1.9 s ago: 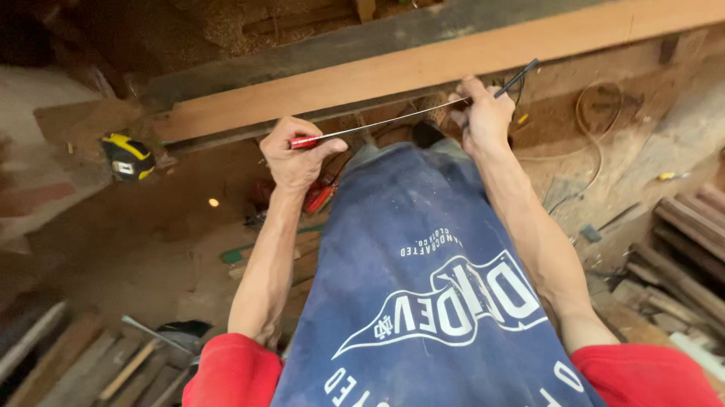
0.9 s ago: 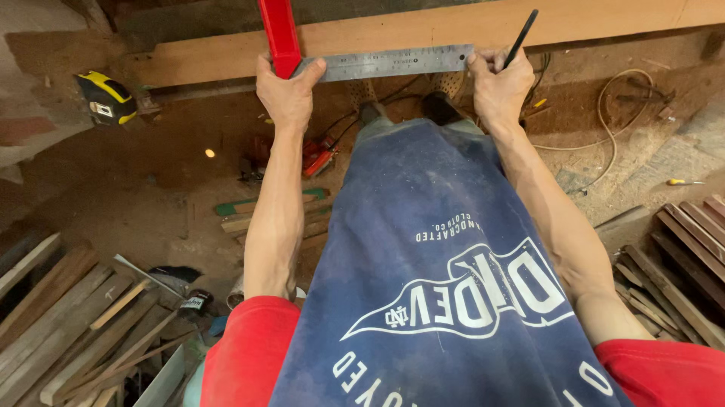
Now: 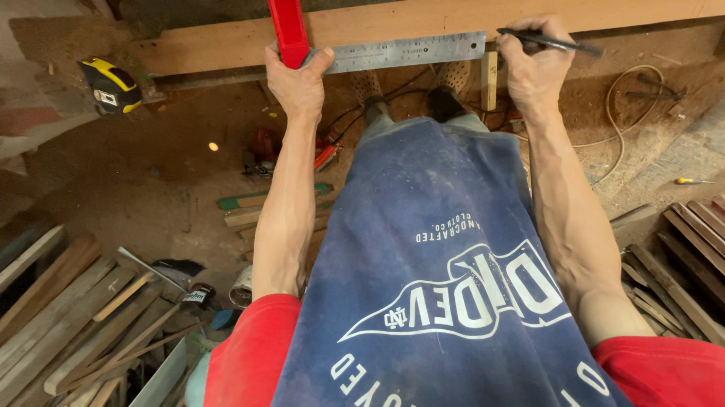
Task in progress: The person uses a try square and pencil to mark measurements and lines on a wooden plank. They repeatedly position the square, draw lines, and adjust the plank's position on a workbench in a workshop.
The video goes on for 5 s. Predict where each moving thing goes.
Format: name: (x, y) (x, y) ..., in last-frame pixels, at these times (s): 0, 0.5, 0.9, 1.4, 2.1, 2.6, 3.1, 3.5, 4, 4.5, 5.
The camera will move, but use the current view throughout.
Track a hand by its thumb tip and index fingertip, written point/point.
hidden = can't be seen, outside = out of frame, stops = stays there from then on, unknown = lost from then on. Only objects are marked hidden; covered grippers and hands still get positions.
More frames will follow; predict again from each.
try square with red handle: (360, 57) (361, 58) (364, 59) (366, 66) (362, 68) (363, 70) (362, 70) (362, 70) (348, 51) (385, 8) outside
black pencil: (549, 42) (545, 39) (539, 47) (539, 53) (540, 45) (536, 37) (533, 35) (532, 36) (564, 14) (423, 33) (435, 20)
left hand: (329, 50)/(293, 40) (330, 52)/(294, 41) (331, 51)/(297, 43) (332, 58)/(300, 50) (328, 61)/(297, 55) (328, 62)/(298, 57) (328, 64)/(295, 54) (327, 62)/(293, 54) (289, 39)/(278, 39) (369, 72)/(376, 96) (345, 77)/(387, 32)
right hand: (505, 36)/(515, 26) (499, 35)/(503, 35) (498, 39)/(503, 35) (500, 43)/(502, 40) (497, 41)/(502, 40) (493, 49)/(496, 41) (490, 46)/(493, 40) (489, 46)/(492, 42) (511, 23)/(510, 23) (381, 65)/(405, 82) (389, 44)/(411, 65)

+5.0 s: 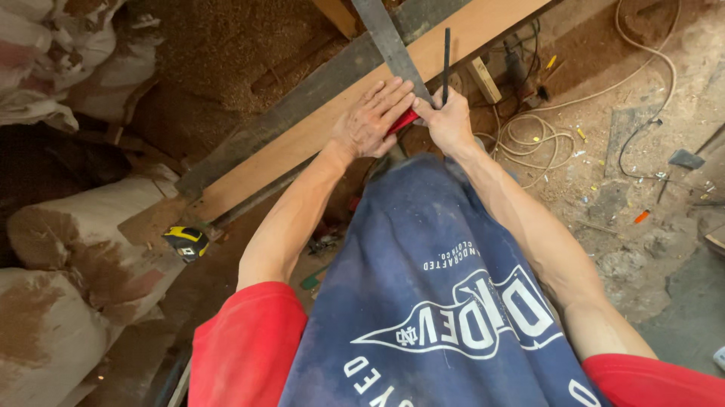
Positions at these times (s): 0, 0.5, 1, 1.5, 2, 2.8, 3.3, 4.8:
try square with red handle: (401, 62) (404, 59) (408, 60) (410, 59) (413, 60) (411, 62) (417, 65) (417, 61)
black pencil: (446, 68) (453, 70) (461, 62) (484, 87) (476, 100) (468, 107) (482, 96) (481, 103)
right hand: (416, 99)/(439, 107) (421, 100)/(441, 109) (448, 84)/(451, 95) (451, 84)/(452, 86) (458, 89)/(457, 81) (448, 93)/(448, 87) (459, 85)/(463, 79) (456, 87)/(457, 80)

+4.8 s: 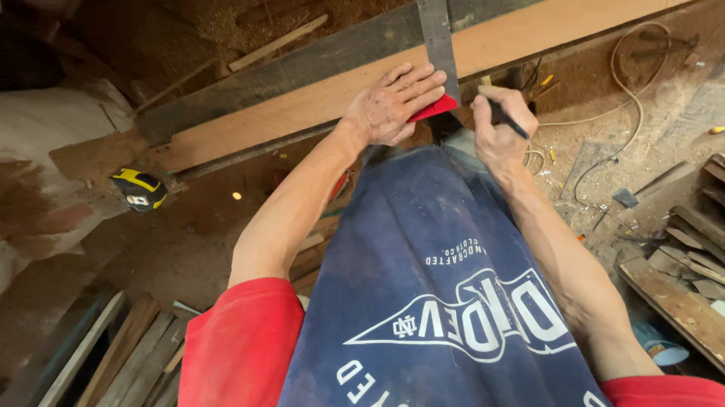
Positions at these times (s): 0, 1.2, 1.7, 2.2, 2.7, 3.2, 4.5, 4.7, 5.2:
try square with red handle: (442, 57) (445, 41) (444, 38) (444, 37) (445, 36) outside outside outside outside
black pencil: (503, 118) (523, 104) (512, 91) (500, 79) (508, 96) (516, 55) (566, 50) (601, 81) outside
long light wooden plank: (383, 68) (383, 68) (383, 68) (383, 68) (383, 68) (383, 68) outside (584, 2) (673, 31)
left hand: (410, 126)/(441, 86) (413, 113)/(444, 78) (411, 112)/(445, 75) (413, 113)/(444, 73) (412, 112)/(445, 73) (409, 93)/(398, 12) (507, 87)/(531, 27) (542, 87)/(584, 39) outside
right hand: (480, 96)/(484, 89) (503, 84)/(505, 79) (492, 75)/(494, 71) (480, 65)/(485, 58) (487, 79)/(489, 79) (485, 55)/(507, 61) (524, 54)/(549, 67) (553, 71)/(575, 93) outside/(711, 126)

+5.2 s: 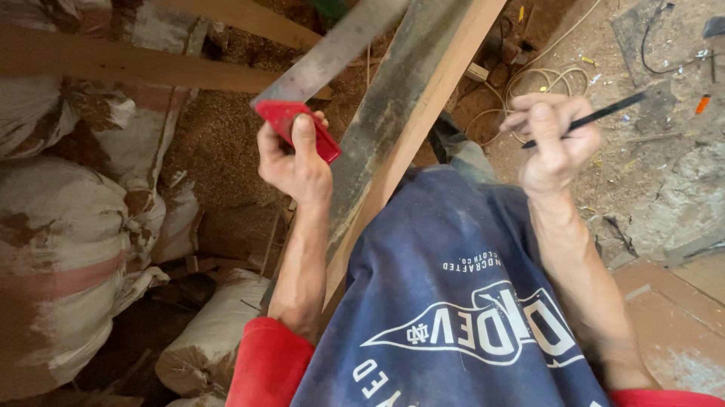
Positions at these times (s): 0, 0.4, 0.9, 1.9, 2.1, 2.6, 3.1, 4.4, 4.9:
try square with red handle: (304, 77) (453, 122) (452, 111) (447, 110) (447, 109) (447, 115) (448, 112) (442, 116) (483, 36)
black pencil: (585, 120) (582, 98) (518, 100) (498, 109) (509, 120) (526, 121) (522, 115) (508, 130) (560, 51)
left hand: (302, 120)/(289, 113) (422, 123)/(412, 111) (423, 117)/(413, 106) (427, 116)/(414, 105) (426, 116)/(414, 104) (423, 119)/(412, 108) (423, 117)/(413, 106) (418, 123)/(406, 112) (460, 42)/(447, 28)
right hand: (544, 103)/(546, 122) (575, 87)/(541, 99) (512, 89)/(500, 90) (486, 101)/(481, 98) (496, 110)/(492, 109) (515, 109)/(509, 107) (510, 105)/(504, 104) (494, 120)/(491, 117) (551, 36)/(541, 37)

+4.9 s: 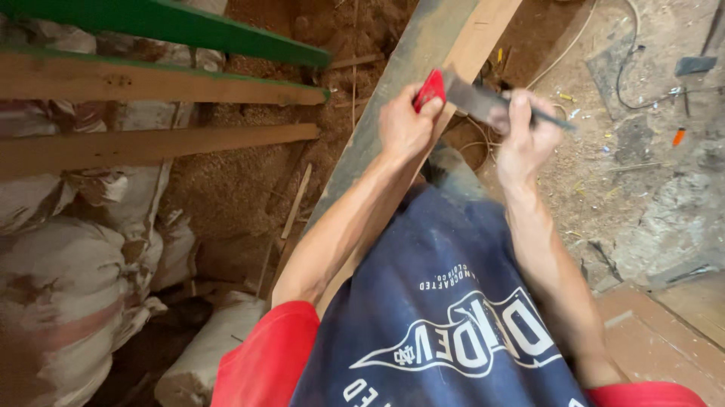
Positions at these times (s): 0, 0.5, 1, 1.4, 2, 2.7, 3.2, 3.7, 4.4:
try square with red handle: (462, 95) (464, 75) (465, 74) (465, 73) (469, 77) (469, 78) (466, 75) (459, 89) (420, 88)
black pencil: (532, 110) (527, 71) (529, 71) (526, 65) (551, 77) (552, 78) (531, 73) (482, 89) (457, 92)
left hand: (441, 102)/(429, 88) (441, 85)/(429, 73) (444, 86)/(430, 75) (445, 84)/(430, 73) (444, 86)/(429, 75) (444, 89)/(431, 76) (444, 90)/(431, 77) (441, 99)/(431, 89) (364, 164)/(340, 149)
right hand: (521, 97)/(515, 96) (522, 59)/(516, 59) (522, 60)/(515, 61) (517, 56)/(510, 56) (534, 61)/(531, 63) (541, 64)/(535, 67) (519, 61)/(514, 65) (460, 102)/(486, 92) (428, 113)/(460, 105)

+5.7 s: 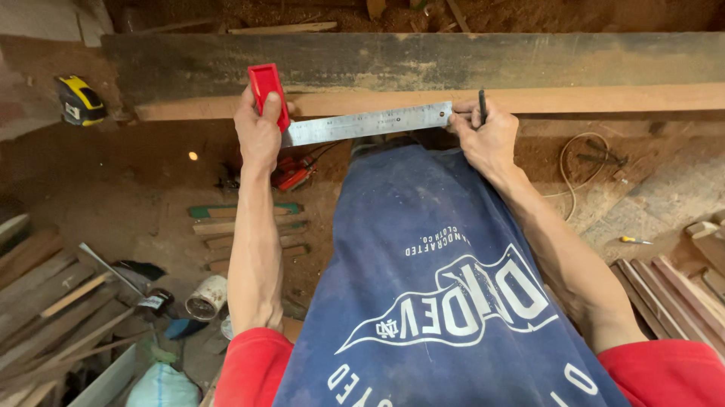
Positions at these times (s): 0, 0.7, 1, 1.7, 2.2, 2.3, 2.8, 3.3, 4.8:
try square with red handle: (338, 128) (347, 125) (351, 125) (352, 123) (352, 122) (351, 125) (352, 126) (356, 134) (437, 148)
black pencil: (483, 107) (538, 102) (534, 96) (490, 93) (494, 94) (494, 100) (494, 107) (555, 116) (559, 172)
left hand: (281, 95)/(272, 77) (322, 118)/(267, 70) (325, 118)/(270, 68) (328, 116)/(274, 67) (326, 117)/(273, 69) (326, 116)/(274, 70) (331, 118)/(280, 74) (326, 127)/(291, 92) (407, 135)/(370, 112)
right hand: (456, 115)/(474, 126) (549, 84)/(523, 99) (536, 83)/(517, 91) (454, 104)/(458, 99) (457, 103)/(461, 99) (457, 106)/(462, 102) (457, 111)/(459, 109) (533, 102)/(528, 99) (555, 155)/(575, 146)

